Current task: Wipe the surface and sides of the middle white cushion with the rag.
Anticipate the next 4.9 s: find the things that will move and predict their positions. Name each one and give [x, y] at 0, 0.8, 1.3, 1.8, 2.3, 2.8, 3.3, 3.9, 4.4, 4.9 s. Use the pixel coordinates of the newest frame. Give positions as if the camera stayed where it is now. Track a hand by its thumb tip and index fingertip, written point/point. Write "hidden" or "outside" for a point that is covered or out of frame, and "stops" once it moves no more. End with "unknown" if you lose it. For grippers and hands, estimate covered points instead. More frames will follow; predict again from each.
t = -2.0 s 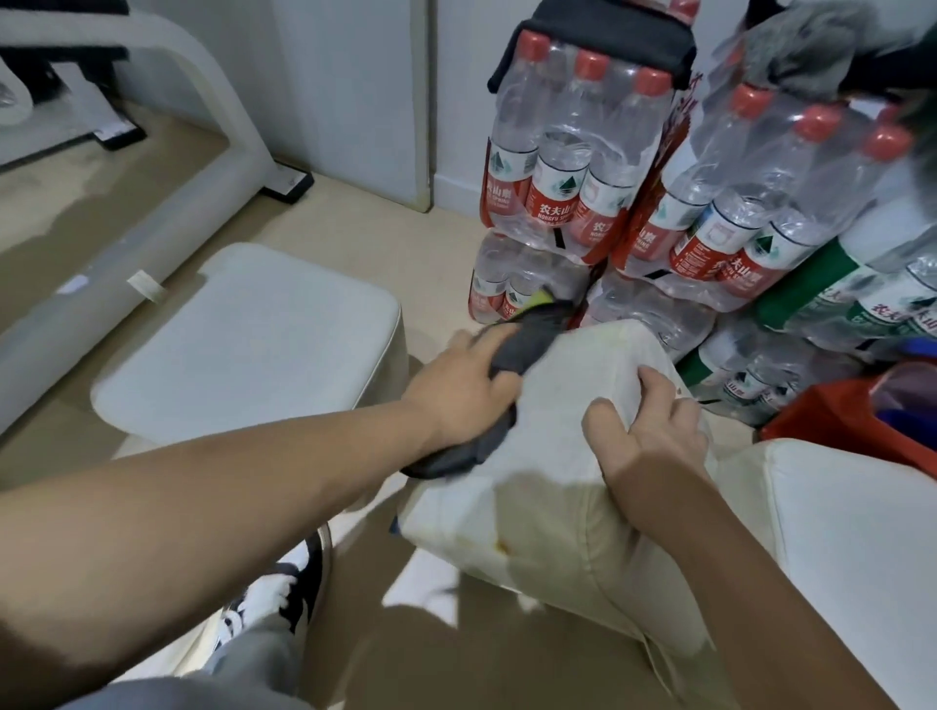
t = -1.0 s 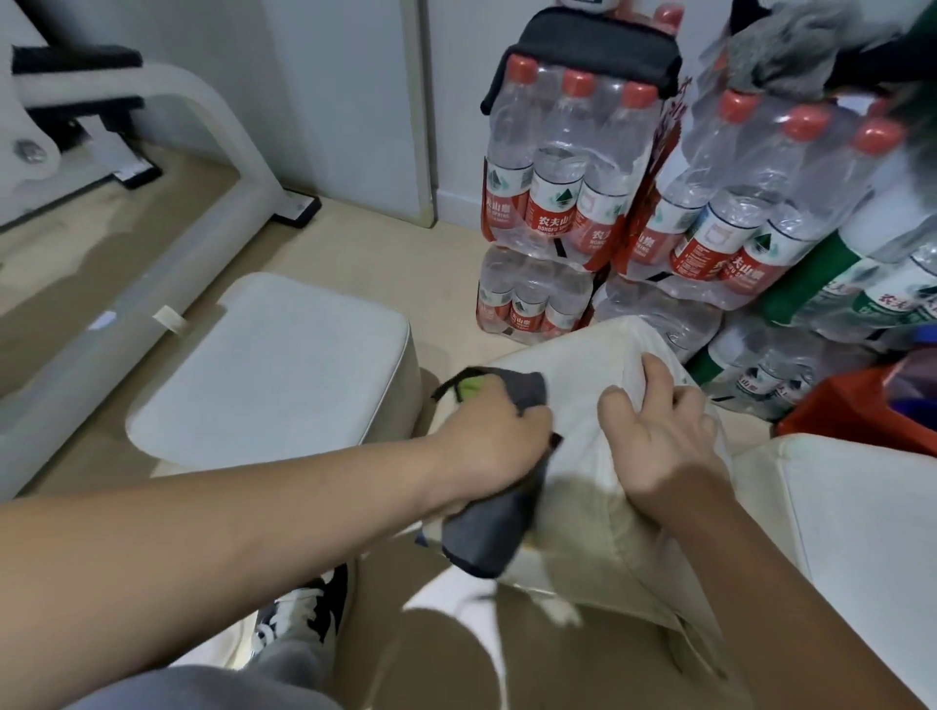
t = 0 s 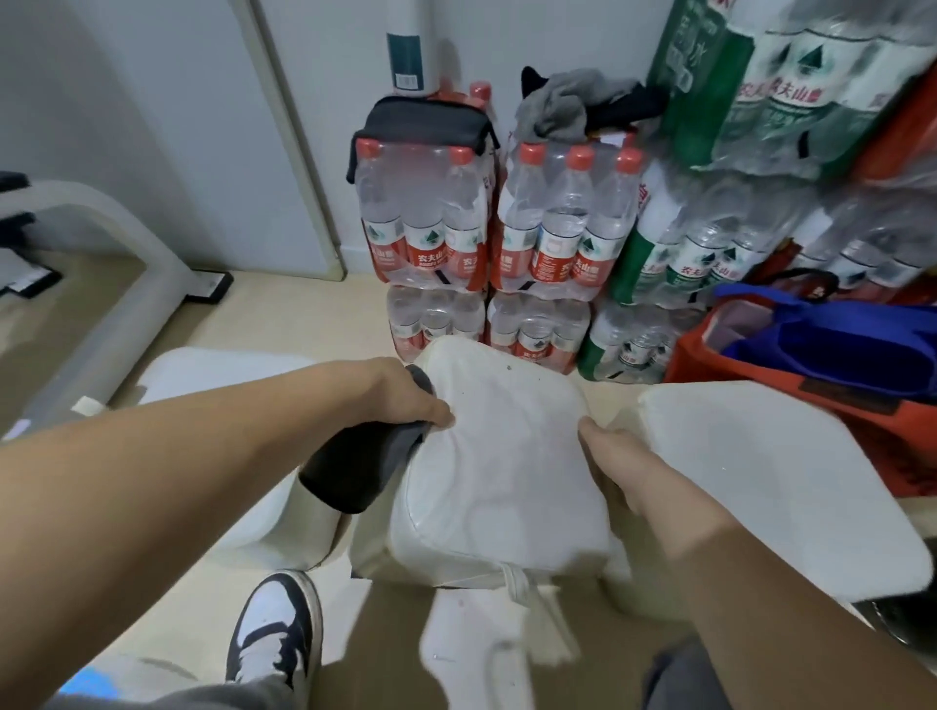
gray and green rag: [369, 447] [379, 581] [304, 486] [488, 412] [484, 434] [487, 414] [460, 381] [454, 389] [477, 377] [404, 384]
white cube cushion: [490, 468] [463, 453] [481, 444] [472, 446] [466, 443] [464, 437] [461, 457] [453, 462] [426, 463] [444, 464]
left hand: [456, 422]/[413, 410] [422, 563]/[407, 542] [353, 457]/[362, 446] [483, 465]/[485, 406] [489, 491]/[484, 442] [502, 446]/[490, 417] [455, 406]/[456, 344] [444, 421]/[452, 362] [493, 396]/[484, 345] [429, 388]/[418, 367]
right hand: [580, 414]/[590, 444] [539, 337]/[566, 349] [507, 363]/[570, 342] [515, 389]/[550, 371] [521, 372]/[561, 343] [527, 350]/[561, 334] [503, 365]/[521, 340] [505, 368]/[517, 359] [498, 367]/[506, 341] [498, 354]/[515, 334]

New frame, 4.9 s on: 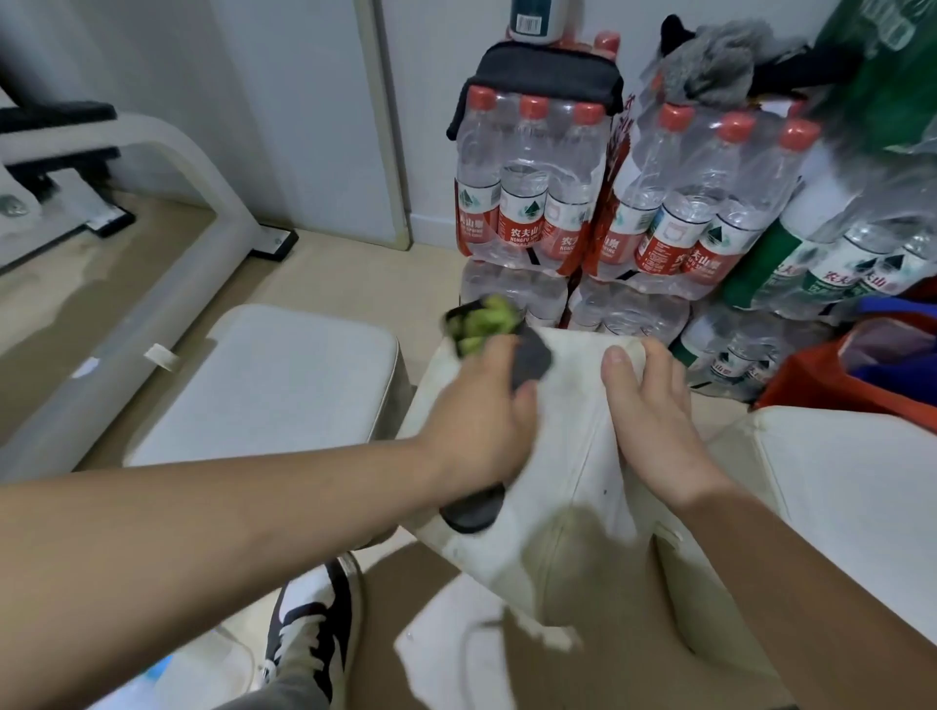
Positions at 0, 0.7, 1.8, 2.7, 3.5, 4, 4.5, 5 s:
gray and green rag: [501, 373] [526, 374] [552, 456] [425, 448] [545, 371] [473, 388] [447, 382] [464, 385]
white cube cushion: [534, 468] [524, 487] [556, 455] [548, 456] [542, 471] [532, 467] stops
left hand: [531, 381]/[517, 355] [598, 364]/[557, 314] [587, 478]/[564, 423] [440, 411]/[417, 397] [568, 341]/[553, 315] [501, 348]/[488, 341] [466, 333]/[447, 343] [487, 328]/[468, 336]
right hand: [620, 351]/[630, 329] [642, 423]/[650, 453] [643, 376]/[679, 371] [612, 352]/[642, 315] [601, 356]/[616, 325] [601, 363]/[628, 328] [600, 387]/[611, 334] [609, 380]/[613, 329]

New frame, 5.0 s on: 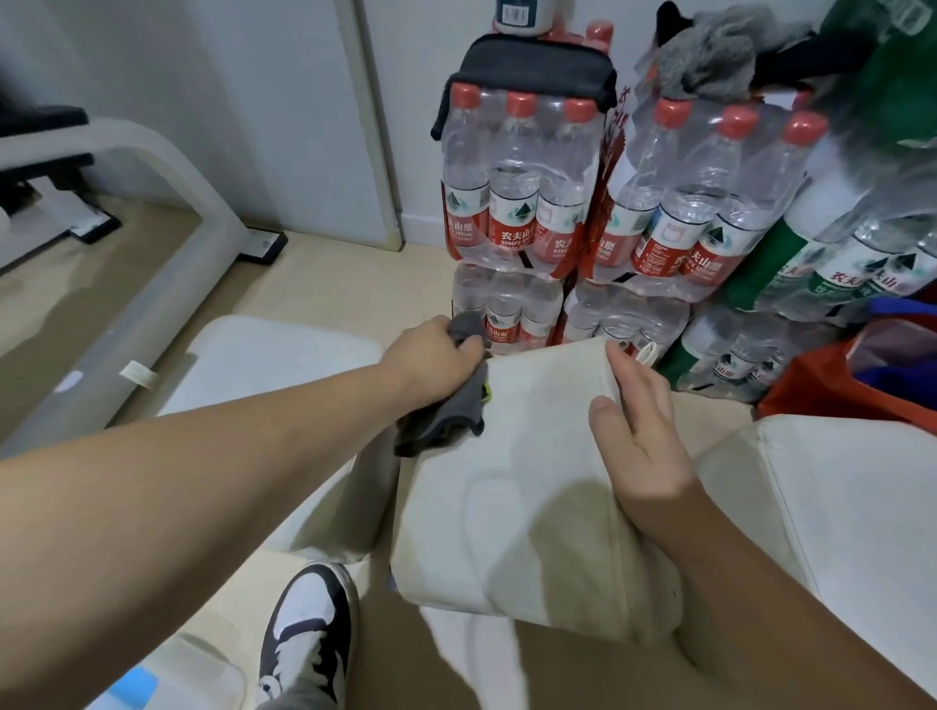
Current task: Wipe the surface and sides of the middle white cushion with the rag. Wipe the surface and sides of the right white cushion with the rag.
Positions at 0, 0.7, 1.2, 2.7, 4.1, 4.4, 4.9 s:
gray and green rag: [454, 398] [537, 423] [480, 415] [405, 404] [550, 437] [727, 510] [823, 668]
white cube cushion: [527, 490] [553, 493] [518, 533] [503, 469] [479, 487] [488, 450] [488, 450]
white cube cushion: [846, 542] [846, 542] [846, 542] [846, 542] [846, 542] [846, 542] [901, 565]
left hand: [476, 338]/[457, 346] [565, 360]/[536, 355] [535, 366]/[520, 373] [414, 395]/[399, 371] [579, 401]/[565, 376] [800, 486]/[771, 442] [897, 631]/[855, 577]
right hand: [604, 397]/[608, 341] [609, 373]/[637, 331] [590, 469]/[603, 373] [545, 434]/[584, 436] [620, 439]/[633, 474] [786, 462]/[771, 452] outside

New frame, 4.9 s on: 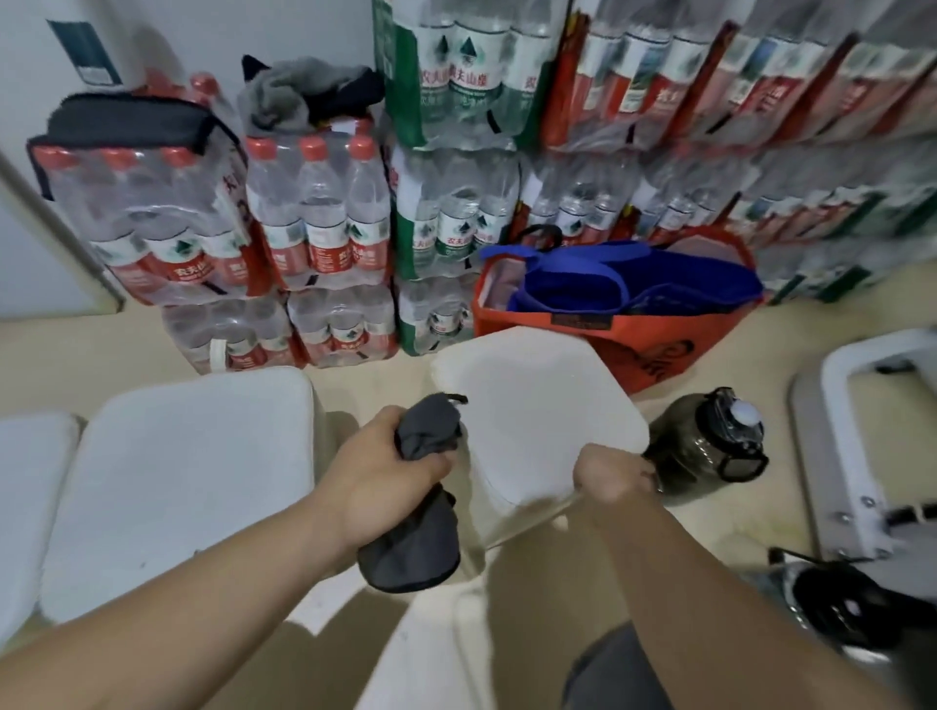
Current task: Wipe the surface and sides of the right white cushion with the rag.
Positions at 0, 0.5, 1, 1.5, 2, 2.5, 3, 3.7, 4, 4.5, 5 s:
gray and green rag: [417, 498] [401, 438] [438, 390] [466, 415] [424, 389] [460, 410] [479, 413] [527, 414] [485, 528] [535, 488] [421, 411]
white cube cushion: [530, 417] [503, 431] [495, 477] [496, 481] [465, 492] [469, 497] [467, 499] [461, 494] [450, 480] [452, 485] [463, 484]
left hand: [448, 455]/[429, 434] [420, 395]/[407, 373] [441, 443]/[442, 361] [463, 442]/[458, 387] [420, 421]/[414, 373] [440, 440]/[439, 395] [461, 444]/[459, 400] [529, 443]/[540, 409] [464, 560]/[489, 534] [548, 523]/[539, 493] [412, 435]/[401, 411]
right hand: [592, 463]/[631, 474] [522, 522]/[511, 522] [543, 480]/[546, 510] [578, 449]/[585, 457] [568, 443]/[560, 473] [569, 445]/[562, 471] [575, 456]/[558, 462] [579, 444]/[545, 448] [576, 445]/[552, 451] [569, 454]/[545, 455] [568, 429]/[536, 447]

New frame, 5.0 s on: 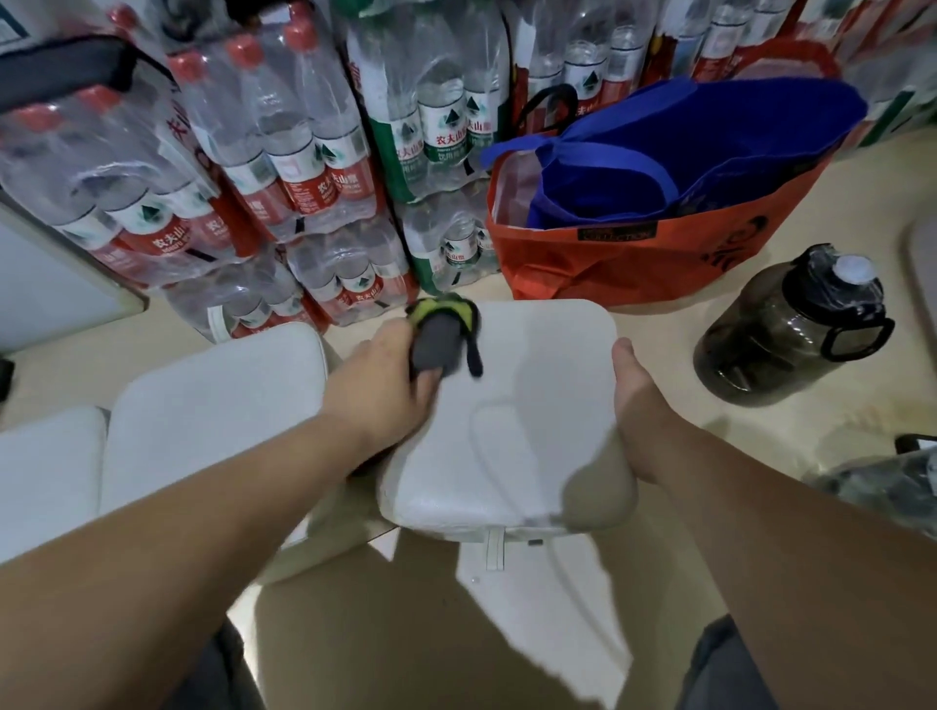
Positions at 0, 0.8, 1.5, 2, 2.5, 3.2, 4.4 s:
gray and green rag: [436, 340] [403, 392] [393, 430] [517, 402] [439, 396] [424, 408] [445, 391]
white cube cushion: [509, 417] [516, 407] [508, 404] [526, 386] [539, 392] [534, 397] [537, 401]
left hand: [431, 368]/[414, 343] [416, 402]/[392, 398] [406, 365]/[380, 372] [533, 386]/[517, 374] [437, 333]/[427, 334] [424, 376]/[411, 377] [452, 348]/[436, 335]
right hand: [617, 332]/[584, 362] [605, 305]/[606, 338] [513, 354]/[576, 343] [562, 303]/[560, 299] [513, 286]/[568, 266] [510, 298]/[551, 277] [517, 319]/[556, 295]

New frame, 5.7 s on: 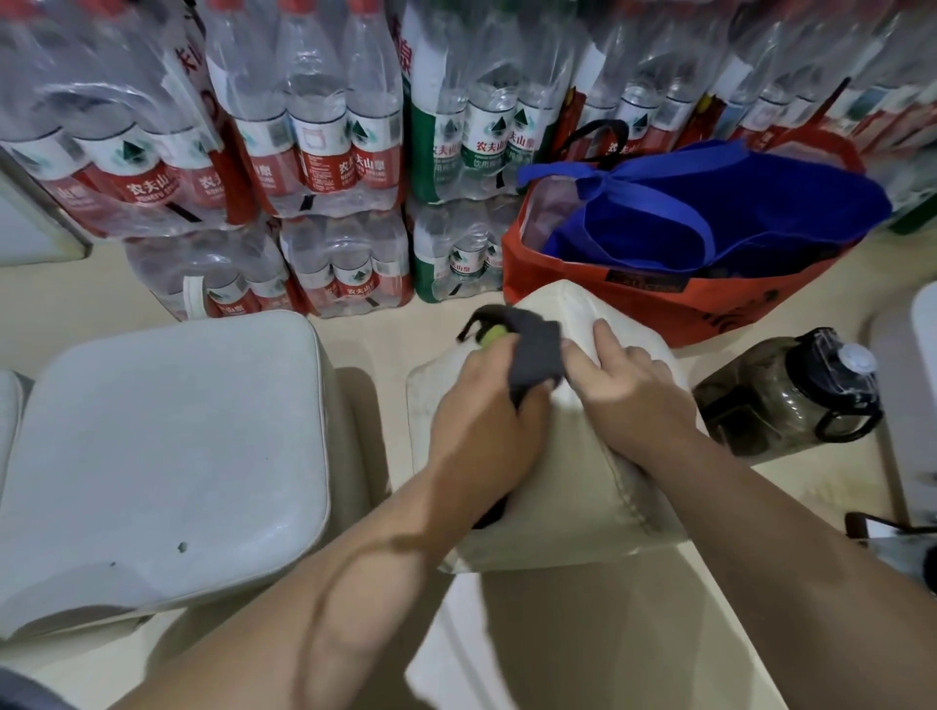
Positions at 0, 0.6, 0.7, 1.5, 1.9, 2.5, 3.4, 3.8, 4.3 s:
gray and green rag: [520, 373] [436, 408] [500, 369] [526, 381] [416, 561] [497, 485] [457, 425] [449, 572] [516, 527]
white cube cushion: [549, 439] [547, 449] [551, 448] [562, 449] [553, 443] [563, 444] [576, 495] [556, 474] [588, 476]
left hand: [540, 381]/[530, 343] [445, 364]/[419, 362] [521, 356]/[501, 340] [543, 354]/[521, 318] [403, 497]/[387, 507] [532, 405]/[519, 394] [498, 362]/[496, 372] [507, 514]/[494, 493] [554, 473]/[545, 421]
right hand: [582, 349]/[585, 324] [587, 405]/[564, 373] [591, 378]/[575, 350] [590, 332]/[599, 312] [576, 349]/[583, 317] [574, 332]/[577, 314] [682, 398]/[671, 450] [678, 339]/[676, 386] [567, 340]/[626, 305]

